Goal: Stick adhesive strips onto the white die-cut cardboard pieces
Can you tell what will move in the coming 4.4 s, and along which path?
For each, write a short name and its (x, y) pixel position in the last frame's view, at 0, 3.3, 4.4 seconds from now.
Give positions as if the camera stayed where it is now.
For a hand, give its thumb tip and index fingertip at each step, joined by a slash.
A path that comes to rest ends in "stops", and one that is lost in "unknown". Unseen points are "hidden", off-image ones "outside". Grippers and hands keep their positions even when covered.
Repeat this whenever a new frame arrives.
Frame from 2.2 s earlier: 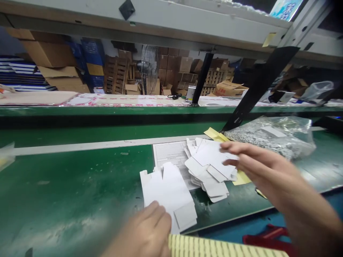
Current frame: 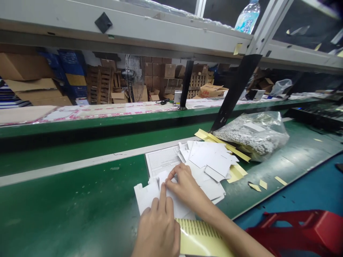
yellow backing sheet of adhesive strips: (203, 238) (195, 244) (191, 247)
left hand: (168, 219)/(170, 204) (175, 225)/(182, 211) (169, 228)/(173, 227)
right hand: (166, 177)/(169, 175) (208, 193)/(210, 198) (166, 186)/(173, 192)

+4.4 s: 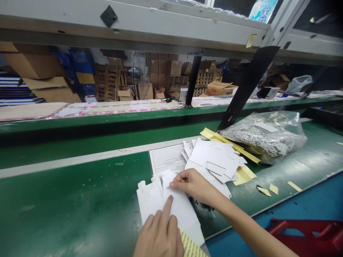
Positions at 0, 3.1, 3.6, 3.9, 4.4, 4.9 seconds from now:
yellow backing sheet of adhesive strips: (192, 248) (203, 198) (198, 198) (187, 226) (208, 244) (205, 243)
right hand: (169, 184)/(175, 191) (180, 217)/(176, 223) (183, 224)/(173, 220) (189, 223)/(191, 231) (172, 175)/(174, 182) (169, 180)/(171, 186)

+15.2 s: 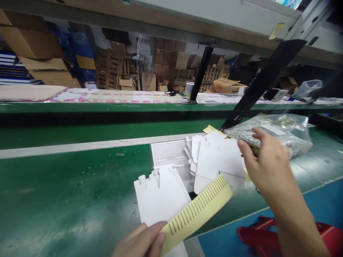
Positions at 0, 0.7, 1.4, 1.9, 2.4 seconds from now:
yellow backing sheet of adhesive strips: hidden (197, 199) (210, 222) (207, 223) (207, 223)
right hand: (239, 142)/(245, 132) (183, 232)/(170, 226) (167, 178)/(171, 179) stops

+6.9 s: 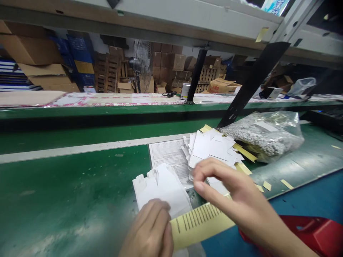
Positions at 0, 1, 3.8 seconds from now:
yellow backing sheet of adhesive strips: (204, 223) (198, 220) (186, 194)
left hand: (167, 221)/(174, 217) (166, 216)/(173, 209) unknown
right hand: (192, 183)/(192, 189) (164, 176)/(168, 179) (177, 213)/(167, 211)

